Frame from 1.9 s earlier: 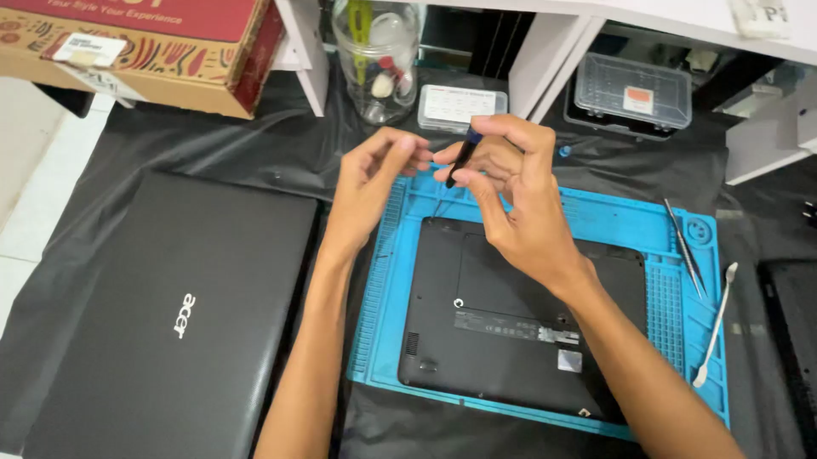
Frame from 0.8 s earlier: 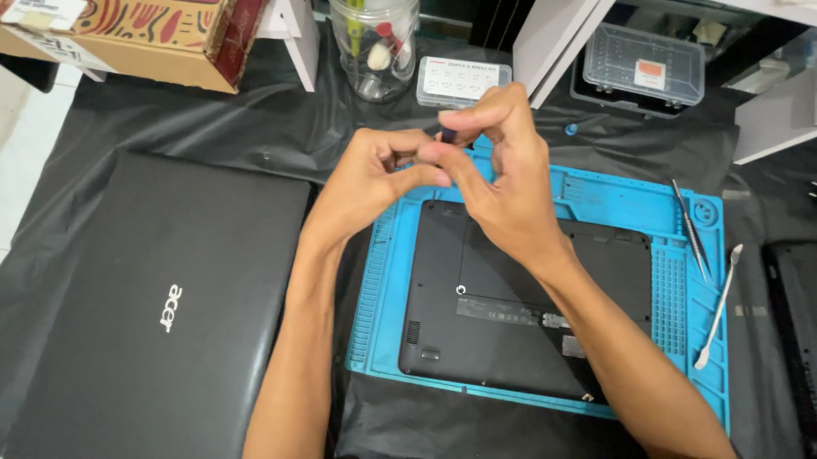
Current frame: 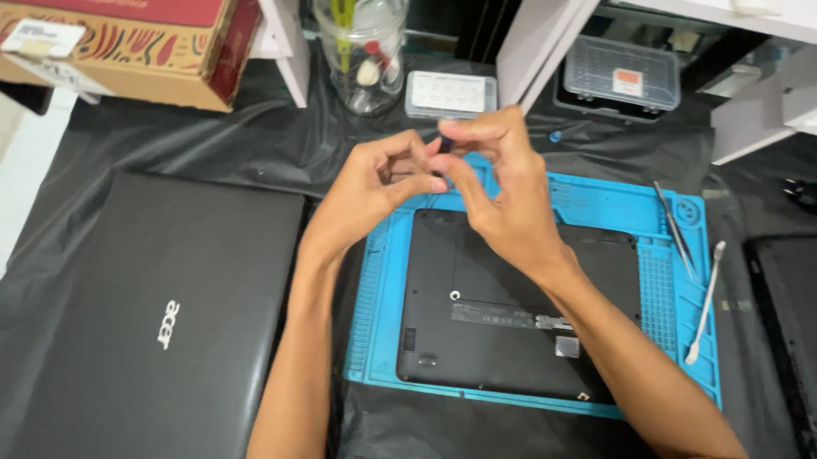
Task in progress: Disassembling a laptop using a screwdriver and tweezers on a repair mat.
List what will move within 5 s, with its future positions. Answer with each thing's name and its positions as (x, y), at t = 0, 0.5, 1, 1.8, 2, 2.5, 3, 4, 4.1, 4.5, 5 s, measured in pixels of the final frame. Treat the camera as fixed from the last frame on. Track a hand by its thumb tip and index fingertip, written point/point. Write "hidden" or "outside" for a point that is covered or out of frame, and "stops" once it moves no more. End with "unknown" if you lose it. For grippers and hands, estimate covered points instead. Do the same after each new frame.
black and blue screwdriver: (442, 150) (776, 117) outside (691, 123) (665, 131) (665, 131) (685, 125) (662, 126) (675, 117) (719, 93) (721, 92)
left hand: (440, 186)/(425, 180) (502, 194)/(514, 174) (498, 190)/(535, 183) (508, 199)/(540, 194) (510, 198)/(537, 189) (566, 205)/(567, 187) (545, 195)/(548, 187) (553, 185)/(549, 179) (554, 175)/(548, 175) (548, 140)/(551, 152) (547, 139)/(550, 151)
right hand: (439, 162)/(454, 128) (801, 102)/outside outside (713, 119)/(727, 83) (683, 127)/(698, 101) (693, 122)/(704, 95) (707, 118)/(726, 96) (685, 121)/(700, 93) (701, 109)/(723, 78) (767, 78)/(798, 62) (769, 78)/(805, 52)

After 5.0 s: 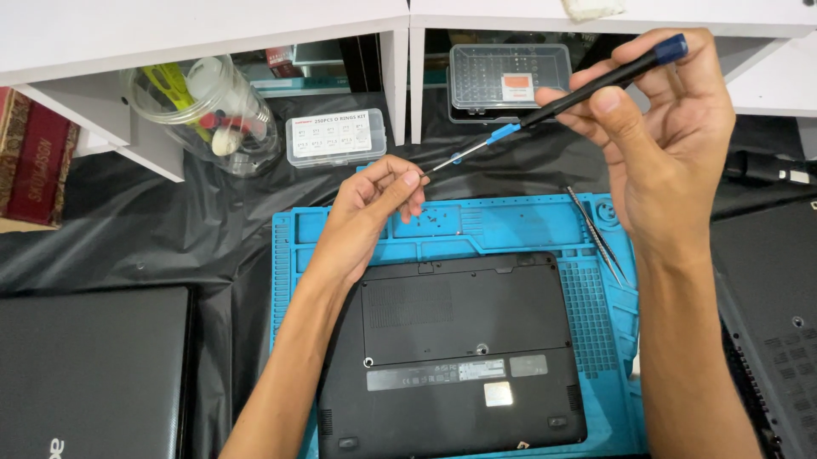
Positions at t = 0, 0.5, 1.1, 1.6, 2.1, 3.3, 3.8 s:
black and blue screwdriver: (559, 106) (554, 112) outside outside outside outside outside
left hand: (414, 174)/(424, 182) (393, 164)/(407, 150) (271, 368)/(287, 355) outside outside outside outside
right hand: (600, 85)/(628, 53) (591, 86)/(652, 34) outside outside outside outside outside

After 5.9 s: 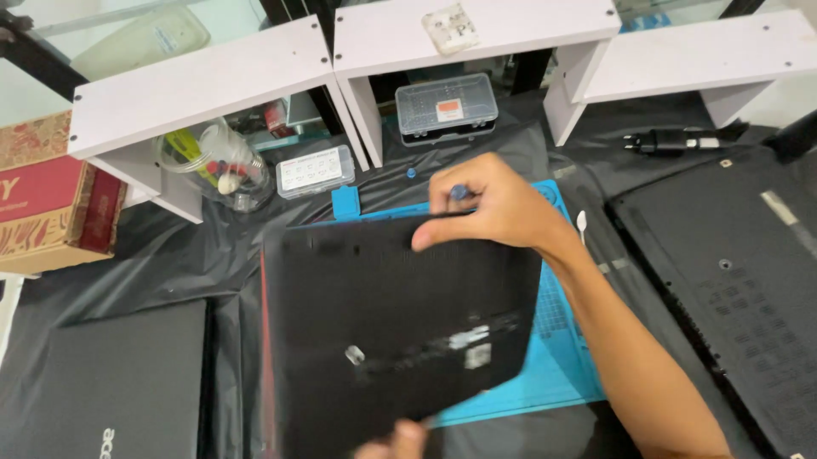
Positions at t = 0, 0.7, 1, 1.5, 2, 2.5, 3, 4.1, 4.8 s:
black and blue screwdriver: (460, 194) (783, 73) (694, 92) (579, 68) (463, 124) (430, 148) (434, 131) (333, 140) (285, 187)
small black laptop with white sticker: (398, 329) (377, 328) (410, 319) (417, 318) (419, 310) stops
left hand: (372, 432)/(378, 411) (369, 249)/(356, 261) (442, 248)/(408, 253) (455, 256)/(422, 243) (400, 209)/(404, 206) (383, 200)/(384, 193) (384, 206)/(386, 194) (280, 183)/(291, 150) (262, 189)/(282, 169)
right hand: (417, 249)/(451, 231) (716, 38)/(699, 89) (681, 27)/(666, 76) (567, 79)/(546, 61) (462, 117)/(469, 101) (435, 137)/(438, 122) (445, 119)/(450, 103) (337, 135)/(343, 97) (290, 200)/(291, 154)

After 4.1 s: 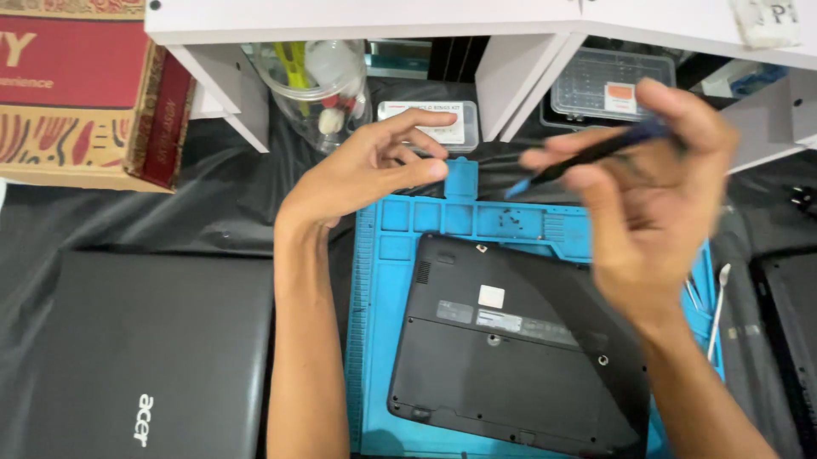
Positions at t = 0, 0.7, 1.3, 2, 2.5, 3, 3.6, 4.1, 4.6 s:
black and blue screwdriver: (581, 158) (461, 189) (461, 184) (461, 197) (471, 194) (450, 192) (613, 138) (728, 184) (786, 170)
left hand: (443, 175)/(459, 130) (416, 176)/(434, 149) (461, 232)/(457, 198) (454, 202)/(457, 205) (429, 180)/(428, 186) (376, 185)/(383, 185) (477, 204)/(482, 198) (495, 234)/(502, 226) (532, 224)/(534, 213)
right hand: (586, 152)/(645, 108) (452, 203)/(498, 153) (455, 196)/(489, 158) (456, 201)/(495, 165) (454, 207)/(502, 176) (454, 206)/(485, 174) (611, 150)/(697, 83) (743, 178)/outside outside

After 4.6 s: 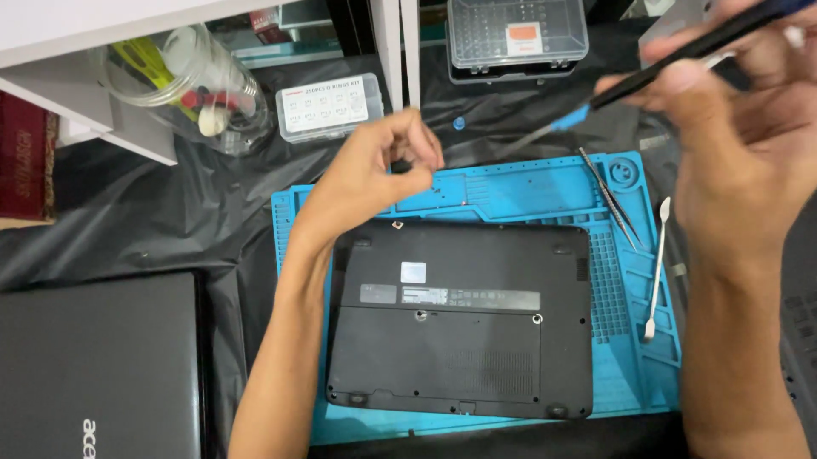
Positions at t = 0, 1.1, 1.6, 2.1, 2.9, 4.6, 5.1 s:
black and blue screwdriver: (638, 82) (608, 76) (594, 80) (449, 225) (266, 298) hidden (231, 363)
left hand: (429, 182)/(427, 170) (407, 133)/(404, 120) (413, 142)/(408, 128) (339, 182)/(351, 142) (257, 289)/(284, 274) (304, 306)/(243, 289) (286, 317)/(210, 268)
right hand: (682, 66)/(714, 21) (700, 149)/(635, 103) (699, 137)/(634, 102) (465, 226)/(494, 181) (286, 296)/(275, 258) unknown

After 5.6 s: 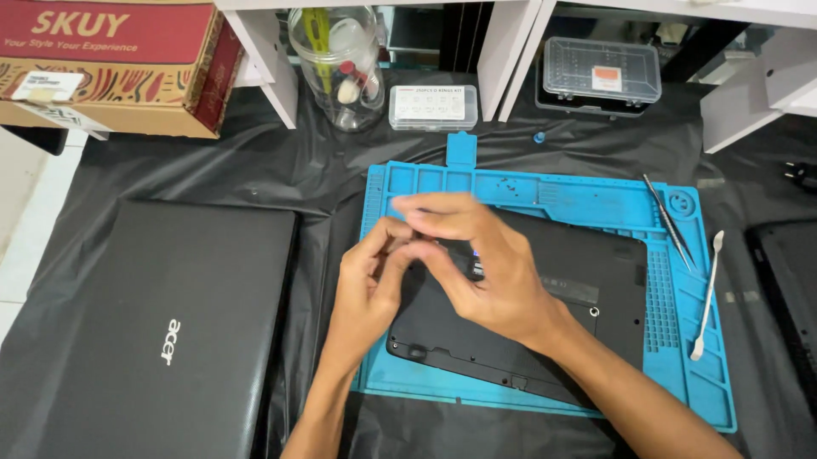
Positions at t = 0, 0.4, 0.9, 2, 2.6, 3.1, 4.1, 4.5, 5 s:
black and blue screwdriver: (419, 235) (418, 228) (432, 239) (619, 226) (687, 304) (712, 276) (689, 273) (685, 271) (675, 245)
small black laptop with white sticker: (521, 306) (521, 306) (521, 306) (521, 306) (521, 306) (521, 306) (520, 304) (513, 299) (481, 274)
left hand: (422, 250)/(421, 235) (414, 251)/(426, 238) (419, 260)/(434, 249) (415, 227)/(431, 226) (508, 187)/(502, 181) (525, 197)/(518, 191) (372, 249)/(387, 247) (376, 249)/(383, 248) (331, 246)/(325, 251)
right hand: (411, 254)/(427, 221) (415, 254)/(428, 232) (416, 257)/(433, 229) (618, 207)/(684, 152) (694, 263)/(700, 231) (732, 248)/(756, 220) (676, 273)/(674, 297) (644, 284)/(676, 308) (630, 261)/(649, 272)

